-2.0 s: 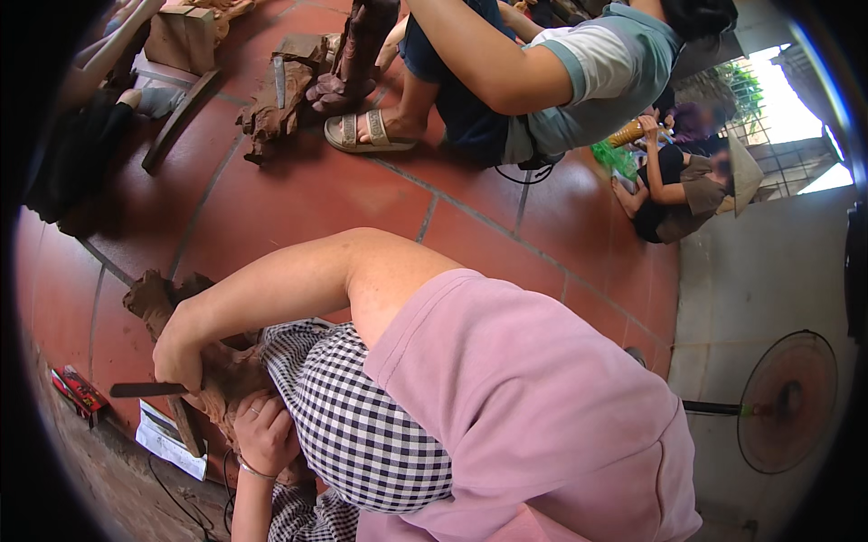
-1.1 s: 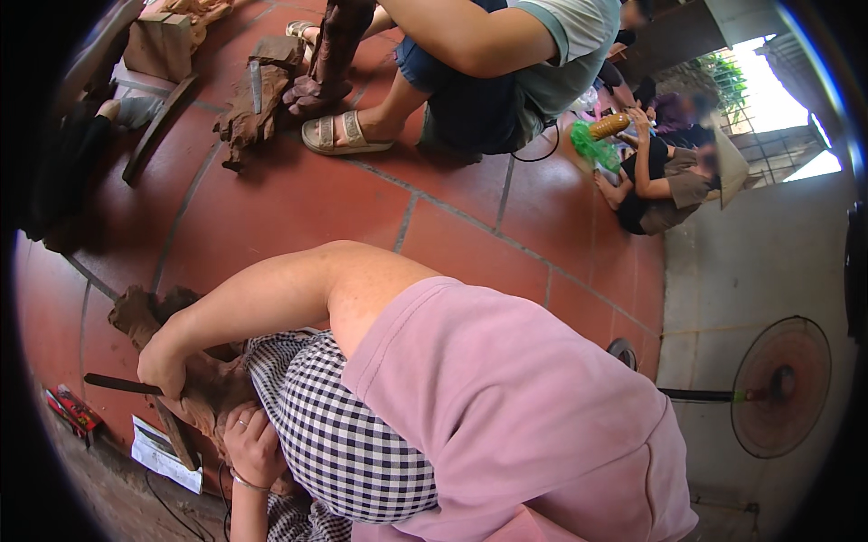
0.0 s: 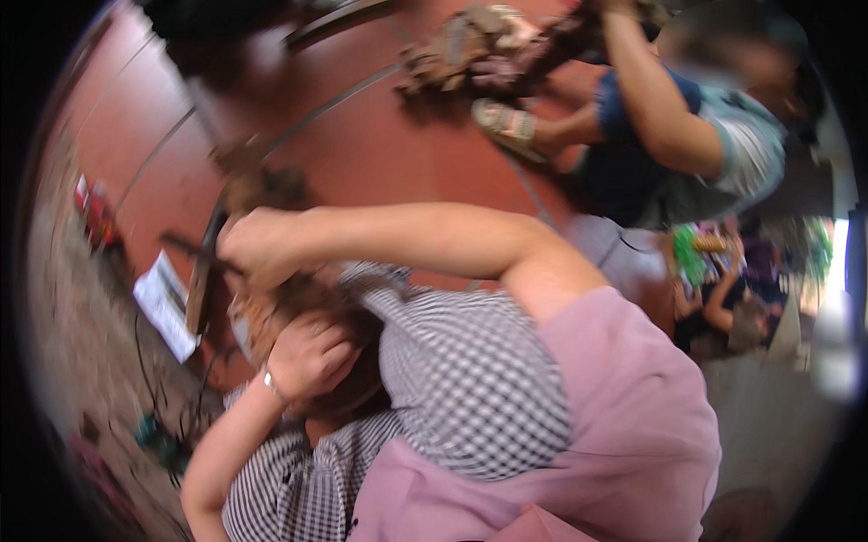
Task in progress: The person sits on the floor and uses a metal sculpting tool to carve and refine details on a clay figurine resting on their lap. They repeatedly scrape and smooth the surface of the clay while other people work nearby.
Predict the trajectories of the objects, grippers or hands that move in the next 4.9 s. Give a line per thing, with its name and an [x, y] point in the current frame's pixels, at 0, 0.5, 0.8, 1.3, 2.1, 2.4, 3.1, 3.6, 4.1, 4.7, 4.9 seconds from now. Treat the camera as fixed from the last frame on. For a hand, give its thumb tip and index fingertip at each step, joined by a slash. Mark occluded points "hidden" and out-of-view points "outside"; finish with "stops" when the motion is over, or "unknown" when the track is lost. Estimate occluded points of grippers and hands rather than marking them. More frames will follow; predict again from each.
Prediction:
flat metal sculpting blade: [206, 255] [315, 202] [316, 223] [304, 232] [311, 240] [317, 222] [286, 192] [266, 187] [251, 193] [247, 189] [243, 200]
left hand: [355, 352]/[349, 351] [373, 361]/[363, 357] [376, 358]/[367, 351] stops
right hand: [246, 286]/[244, 266] [270, 239]/[275, 235] [283, 269]/[294, 258] [275, 272]/[282, 262] [283, 266]/[283, 256] [286, 261]/[290, 251] [264, 236]/[273, 229] [257, 240]/[259, 231] [248, 239]/[259, 229] [248, 235]/[258, 227] [244, 248]/[254, 241]

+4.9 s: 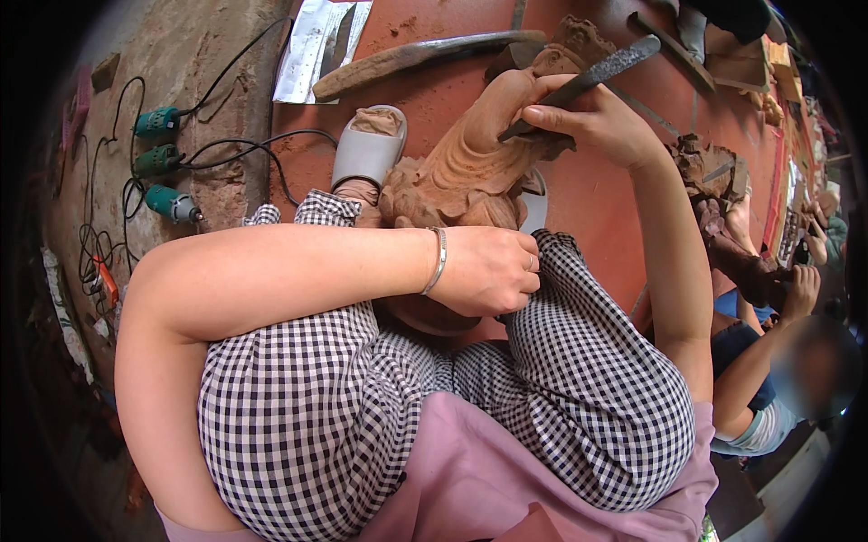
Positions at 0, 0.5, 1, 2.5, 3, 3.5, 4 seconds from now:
flat metal sculpting blade: [579, 85] [586, 83] [592, 84] [599, 104] [581, 111] [601, 106] [582, 107]
left hand: [499, 309]/[498, 294] [501, 309]/[499, 294] [501, 311]/[501, 295] [518, 314]/[518, 298] [505, 311]/[507, 294] [510, 309]/[512, 294] [512, 309]/[513, 296]
right hand: [529, 109]/[532, 113] [532, 103]/[535, 112] [537, 103]/[535, 114] [550, 125]/[541, 99] [523, 138]/[521, 116] [541, 123]/[533, 103] [536, 134]/[531, 111]

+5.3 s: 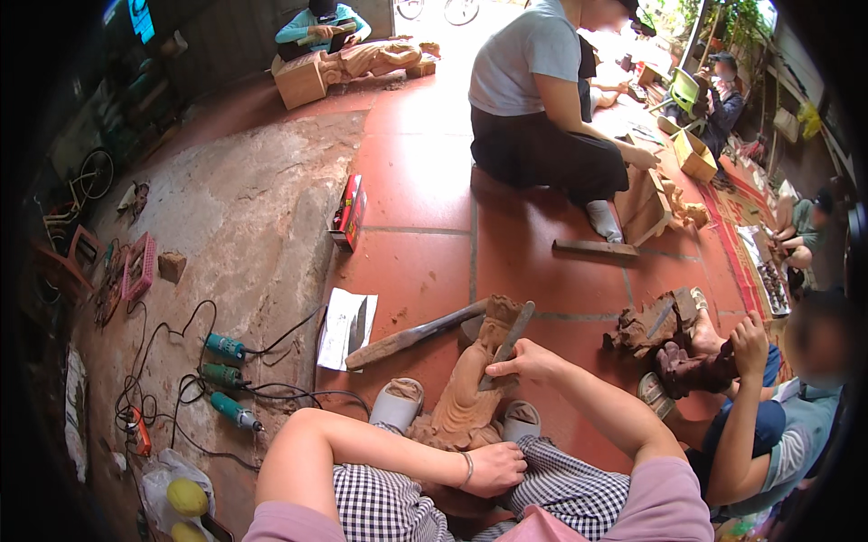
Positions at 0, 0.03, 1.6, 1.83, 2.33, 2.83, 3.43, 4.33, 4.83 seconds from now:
flat metal sculpting blade: [507, 346] [509, 347] [521, 343] [519, 343] [520, 335] [516, 340] [511, 346] [534, 349] [554, 373]
right hand: [484, 369]/[492, 373] [485, 368]/[492, 372] [494, 371]/[496, 372] [497, 369]/[502, 373] [497, 361]/[504, 363] [495, 366]/[508, 364] [494, 372]/[498, 373] [500, 374]/[498, 372] [512, 377]/[509, 370]

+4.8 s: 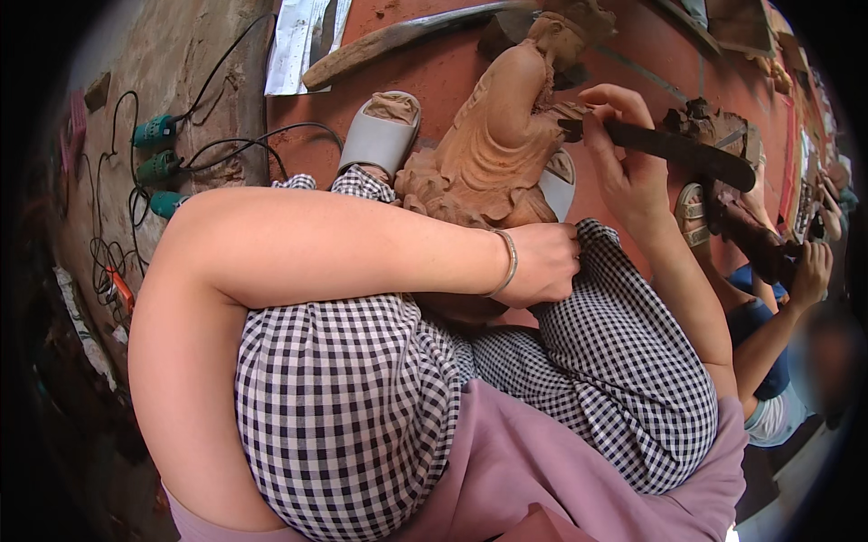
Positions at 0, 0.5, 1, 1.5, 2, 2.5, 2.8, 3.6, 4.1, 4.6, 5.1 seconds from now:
flat metal sculpting blade: [656, 144] [578, 208] [572, 221] [575, 217] [600, 225] [606, 212] [617, 205] [623, 149] [546, 197] [413, 225] [451, 196]
brown carved figurine: [498, 141] [497, 148] [507, 151] [508, 151] [501, 150] [500, 146] [500, 143] [490, 145] [530, 145] stops
left hand: [535, 292]/[535, 277] [549, 279]/[549, 273] [563, 286]/[571, 284] [563, 285]/[568, 282] [549, 286]/[548, 280] [545, 286]/[542, 280] [540, 288]/[540, 278] [530, 279]/[535, 269] [536, 237]/[538, 185] [470, 212]/[470, 211] [490, 197]/[487, 195]
right hand: [583, 119]/[582, 107] [523, 166]/[531, 159] [528, 177]/[536, 171] [528, 175]/[537, 168] [544, 178]/[549, 175] [557, 179]/[555, 170] [556, 178]/[555, 168] [566, 152]/[578, 139] [571, 181]/[596, 164] [481, 209]/[516, 163] [447, 219]/[520, 154]

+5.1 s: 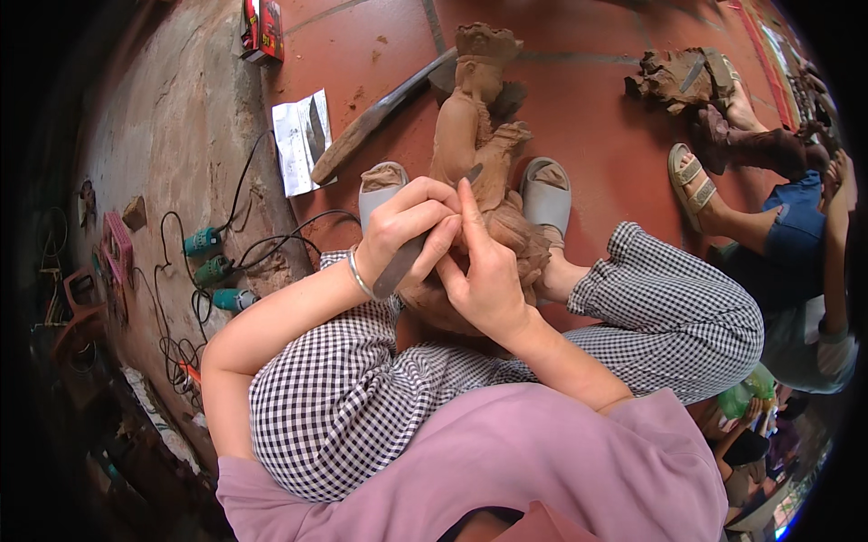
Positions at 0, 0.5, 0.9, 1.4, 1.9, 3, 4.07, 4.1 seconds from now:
flat metal sculpting blade: [426, 232] [423, 236] [417, 252] [422, 235] [410, 236] [412, 244] [384, 234] [383, 235]
left hand: [451, 222]/[451, 222] [449, 224]/[442, 226] [447, 227]/[439, 233] [448, 212]/[446, 219] [443, 207]/[440, 218] [445, 216]/[439, 220] [427, 198]/[420, 214] [425, 196]/[418, 212]
right hand: [435, 252]/[467, 180] [438, 254]/[460, 184] [439, 258]/[456, 189] [437, 253]/[459, 182] [434, 255]/[457, 181] [432, 257]/[457, 184] [429, 257]/[430, 194] [428, 256]/[429, 196]

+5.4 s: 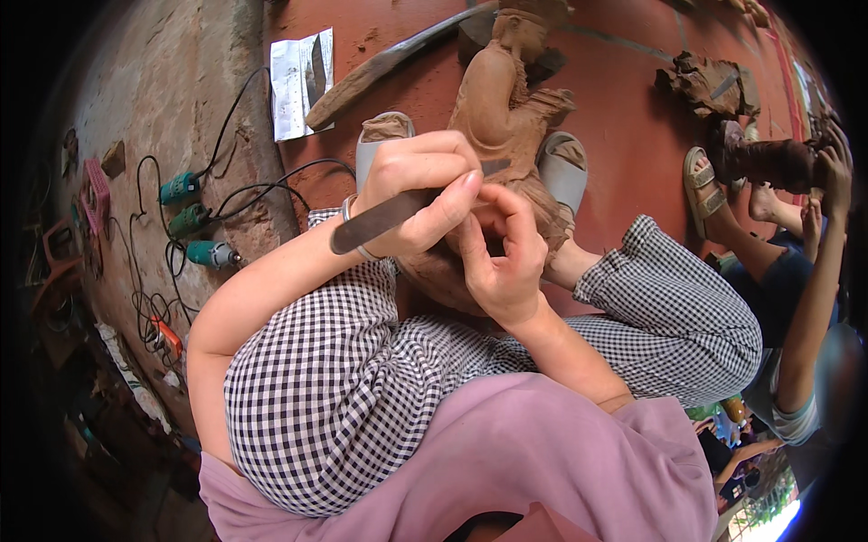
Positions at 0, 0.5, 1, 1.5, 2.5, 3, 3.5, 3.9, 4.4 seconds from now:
flat metal sculpting blade: [415, 202] [443, 209] [443, 228] [459, 228] [446, 227] [441, 239] [461, 216] [452, 230] [516, 256]
left hand: [473, 182]/[462, 194] [483, 191]/[482, 193] [482, 207]/[484, 206] [487, 216]/[484, 214] [474, 213]/[470, 212] [482, 212]/[476, 211] [494, 198]/[487, 199] [494, 210]/[485, 206] [532, 257]/[538, 228]
right hand: [457, 216]/[474, 191] [467, 230]/[500, 155] [463, 232]/[493, 166] [470, 229]/[500, 162] [465, 231]/[495, 166] [469, 225]/[496, 164] [478, 213]/[503, 157] [472, 224]/[498, 163] [523, 209]/[533, 166]

